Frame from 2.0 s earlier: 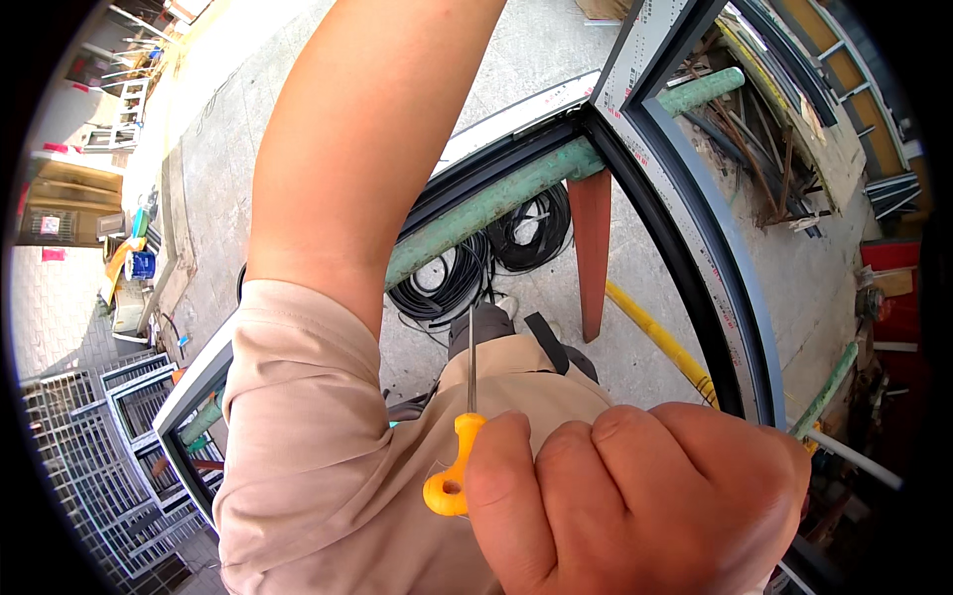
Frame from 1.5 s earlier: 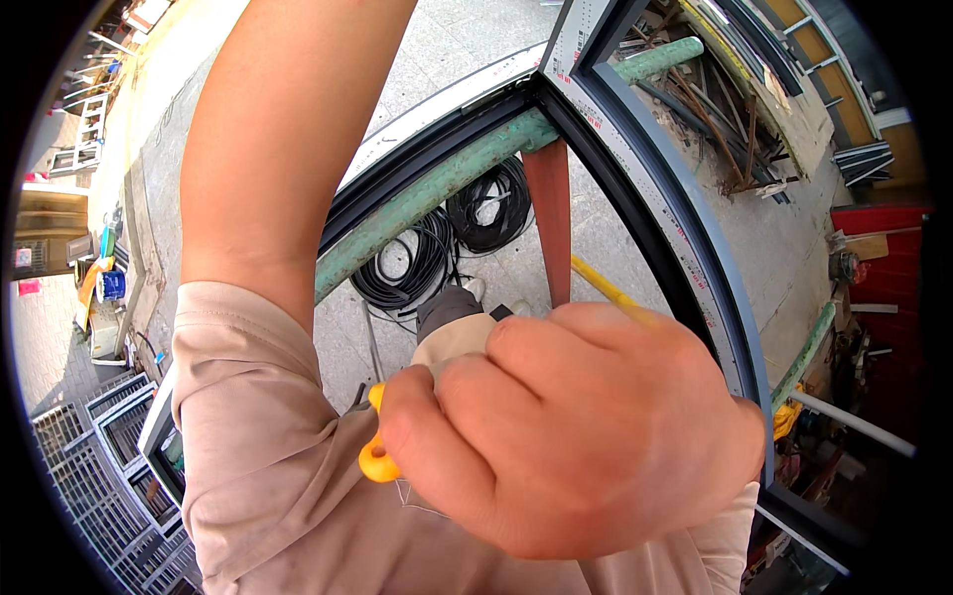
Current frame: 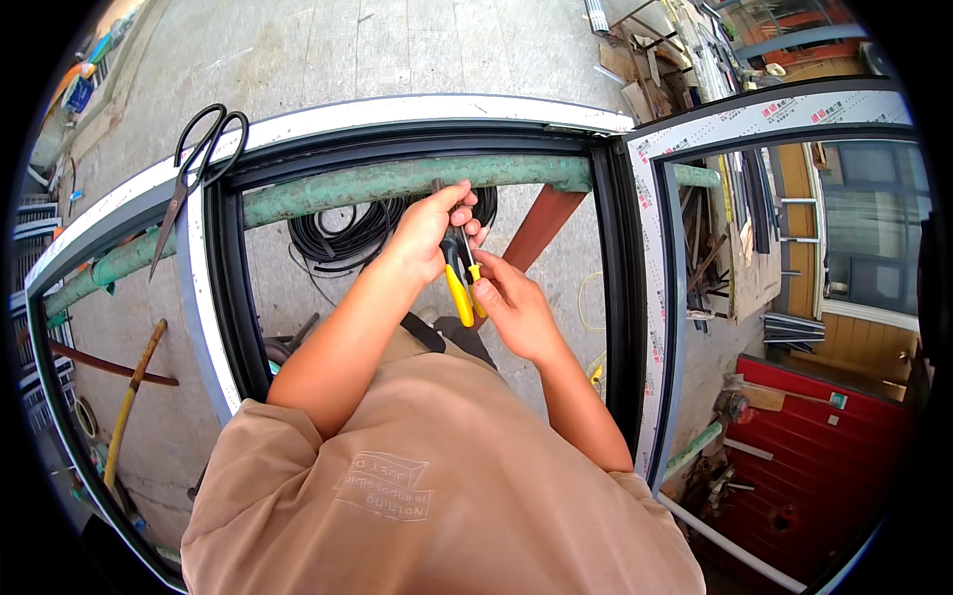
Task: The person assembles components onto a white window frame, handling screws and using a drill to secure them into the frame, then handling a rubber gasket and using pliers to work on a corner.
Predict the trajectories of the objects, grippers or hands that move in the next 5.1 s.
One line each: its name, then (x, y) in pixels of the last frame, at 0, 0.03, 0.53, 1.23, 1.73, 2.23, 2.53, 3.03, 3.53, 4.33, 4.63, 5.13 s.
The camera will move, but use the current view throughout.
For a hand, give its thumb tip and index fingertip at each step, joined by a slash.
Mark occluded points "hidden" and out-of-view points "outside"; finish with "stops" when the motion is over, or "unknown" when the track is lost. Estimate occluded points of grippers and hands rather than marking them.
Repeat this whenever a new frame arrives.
yellow and black pliers: (459, 268) (458, 267) (417, 315) (465, 329) (431, 326) (409, 332) (394, 336) (364, 345) (441, 320) (435, 327) (428, 330) (394, 327)
left hand: (465, 183)/(469, 202) (465, 187)/(468, 205) (372, 249)/(373, 259) (393, 463)/(386, 434) (257, 528)/(253, 517) (280, 497)/(288, 478) (281, 499)/(288, 480) (267, 497)/(279, 481) (257, 498)/(268, 481) (267, 497)/(272, 482) (270, 499)/(274, 483) (278, 496)/(281, 481)
right hand: (468, 289)/(481, 258) (461, 289)/(474, 264) (394, 321)/(404, 313) (471, 306)/(479, 312) (461, 303)/(479, 300) (417, 319)/(423, 310) (394, 334)/(382, 326) (408, 313)/(427, 300) (452, 310)/(467, 301) (456, 307)/(471, 292) (451, 307)/(466, 290) (436, 303)/(446, 278)

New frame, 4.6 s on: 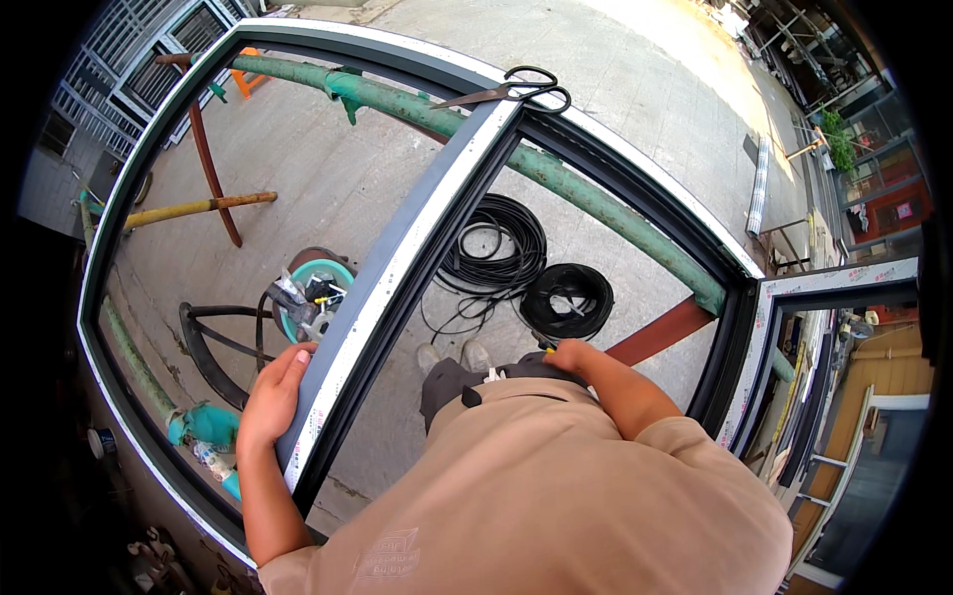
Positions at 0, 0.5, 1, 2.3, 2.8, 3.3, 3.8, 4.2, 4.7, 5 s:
yellow and black pliers: (546, 347) (499, 336) (316, 285) (285, 292) (285, 293) (280, 298) stops
teal plastic basin of tools: (317, 303) (317, 303) (317, 303) (317, 303) (317, 303) (320, 307) (334, 317) (329, 317) (336, 320) (336, 320)
left hand: (302, 353)/(312, 351) (316, 356)/(325, 354) (332, 379)/(333, 367) (338, 380)/(336, 365) (324, 377)/(323, 358) (324, 378)/(323, 358) (335, 383)/(332, 369) stops
right hand: (543, 363)/(559, 361) (528, 355)/(546, 344) (389, 311)/(400, 290) (344, 326)/(334, 299) (346, 324)/(340, 306) (360, 287)/(368, 279) (373, 329)/(383, 327) (363, 319)/(368, 306) (356, 333)/(361, 320) (355, 342)/(360, 330)

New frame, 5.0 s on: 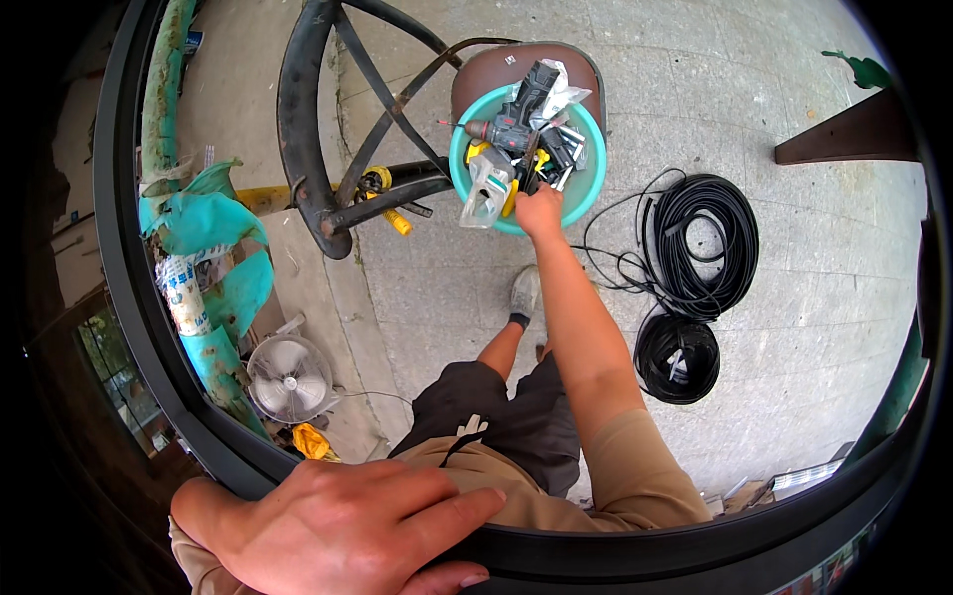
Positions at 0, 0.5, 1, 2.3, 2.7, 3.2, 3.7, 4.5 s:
right hand: (517, 195)/(535, 185) (536, 169)/(559, 157) (536, 169)/(554, 155) (530, 181)/(553, 173) (518, 208)/(528, 205) (540, 201)/(541, 199) (573, 179)/(573, 168) (496, 205)/(480, 163)

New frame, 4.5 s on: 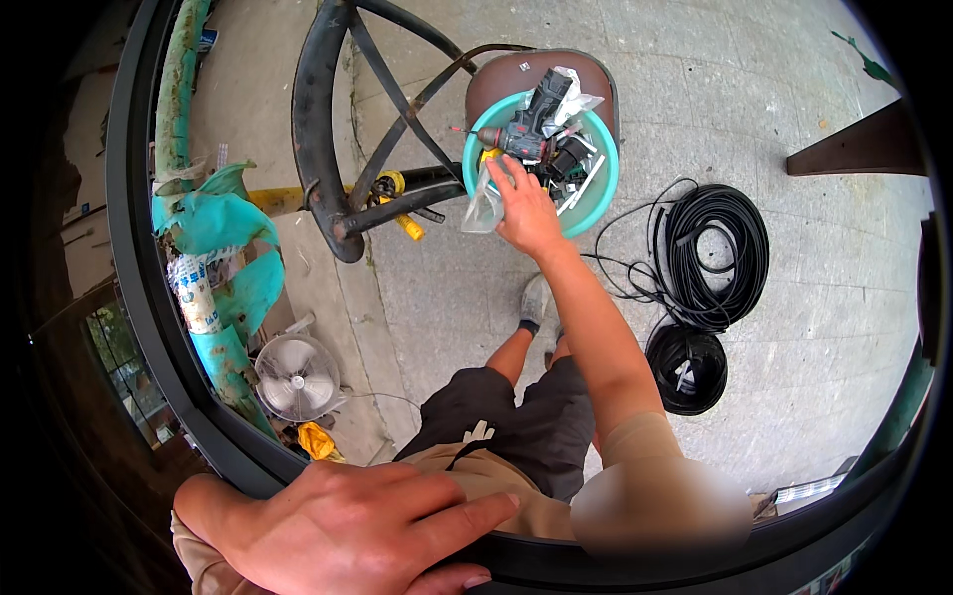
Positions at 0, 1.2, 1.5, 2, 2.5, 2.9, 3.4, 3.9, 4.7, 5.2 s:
clear plastic bag with green label: (485, 204) (597, 137) (597, 139) (534, 157) (498, 178) stops
crumpled white plastic bag: (573, 100) (573, 100) (573, 100) (573, 100) (573, 100) (573, 100) (569, 110) (536, 139) (490, 193) (477, 199)
right hand: (510, 213)/(494, 170) (612, 136)/(615, 128) (614, 148)/(630, 129) (546, 169)/(547, 154) (555, 132)/(582, 99) (552, 149)/(560, 136) (583, 123)/(582, 109) (520, 175)/(523, 167) (508, 219)/(509, 216) (542, 161)/(549, 160)

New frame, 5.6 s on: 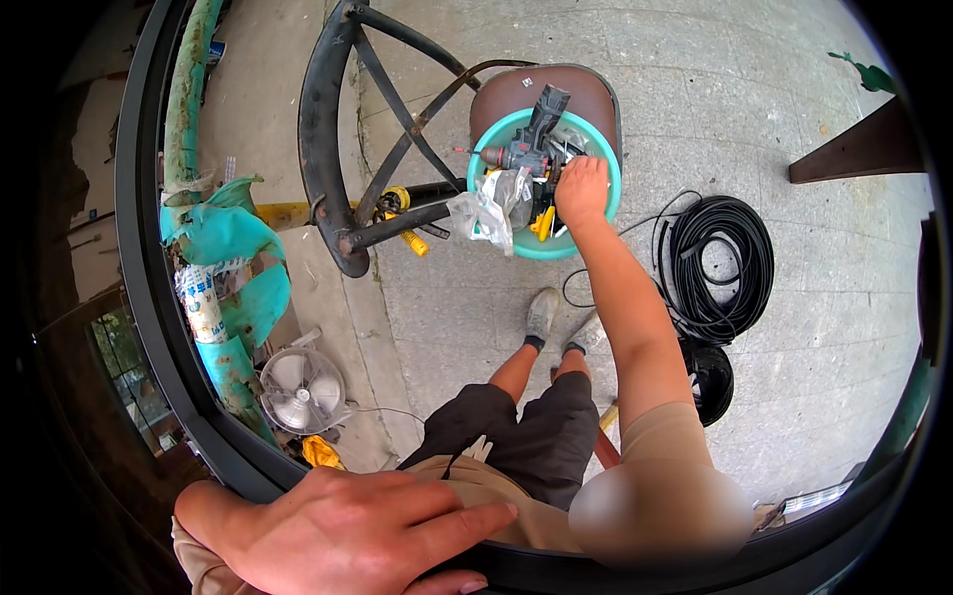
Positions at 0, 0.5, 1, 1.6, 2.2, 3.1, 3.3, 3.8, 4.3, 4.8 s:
left hand: (469, 579)/(511, 513) (490, 583)/(511, 516) (464, 587)/(518, 522) (456, 579)/(511, 513) (461, 589)/(511, 519) (464, 579)/(505, 514) (461, 579)/(503, 514) (462, 577)/(503, 512) (474, 580)/(505, 511) (475, 578)/(500, 514)
right hand: (569, 173)/(577, 164) (569, 184)/(584, 174) (556, 182)/(574, 171) (550, 205)/(576, 194) (554, 206)/(565, 202) (544, 235)/(573, 215) (541, 218)/(572, 205) (547, 185)/(565, 196) (537, 206)/(565, 206) (519, 220)/(568, 207)

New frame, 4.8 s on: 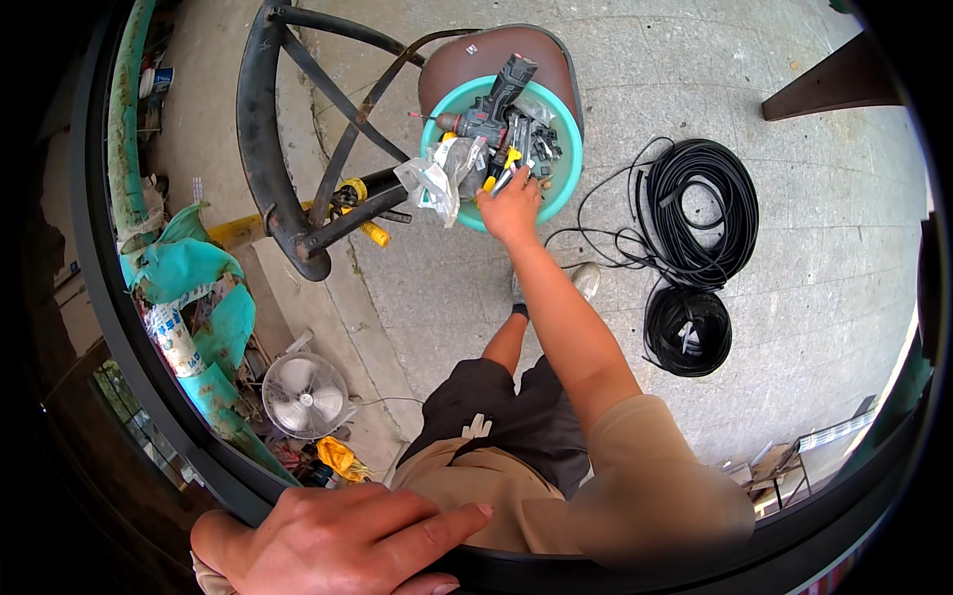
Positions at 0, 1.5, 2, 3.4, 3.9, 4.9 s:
right hand: (480, 192)/(529, 171) (531, 144)/(534, 148) (534, 153)/(536, 151) (539, 173)/(539, 169) (532, 167)/(531, 164) (532, 159)/(536, 151)

